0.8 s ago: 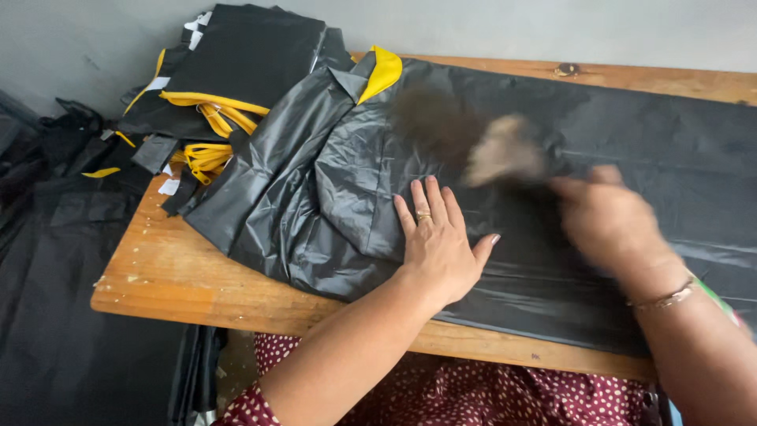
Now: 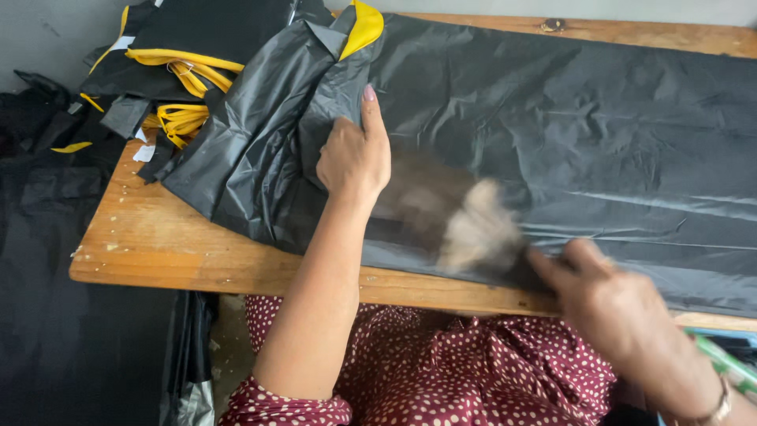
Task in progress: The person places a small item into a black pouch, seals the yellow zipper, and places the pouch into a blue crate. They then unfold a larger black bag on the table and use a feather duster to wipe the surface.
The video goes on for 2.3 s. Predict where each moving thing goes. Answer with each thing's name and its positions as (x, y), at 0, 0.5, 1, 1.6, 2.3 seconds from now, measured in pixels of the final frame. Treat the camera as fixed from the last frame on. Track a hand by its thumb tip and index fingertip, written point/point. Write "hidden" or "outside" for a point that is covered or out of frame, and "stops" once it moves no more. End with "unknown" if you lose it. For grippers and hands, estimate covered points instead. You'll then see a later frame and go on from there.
brown feather duster: (479, 227) (470, 285) (471, 144) (474, 158) (527, 135)
large black bag with yellow trim: (461, 160) (463, 153) (490, 155) stops
left hand: (368, 89)/(361, 137) (364, 88)/(364, 136) (479, 196)/(451, 153) (482, 201)/(447, 162) (495, 248)/(468, 199)
right hand: (576, 269)/(541, 233) (602, 348)/(523, 297) (555, 201)/(525, 173) (567, 214)/(529, 172) (589, 188)/(586, 156)

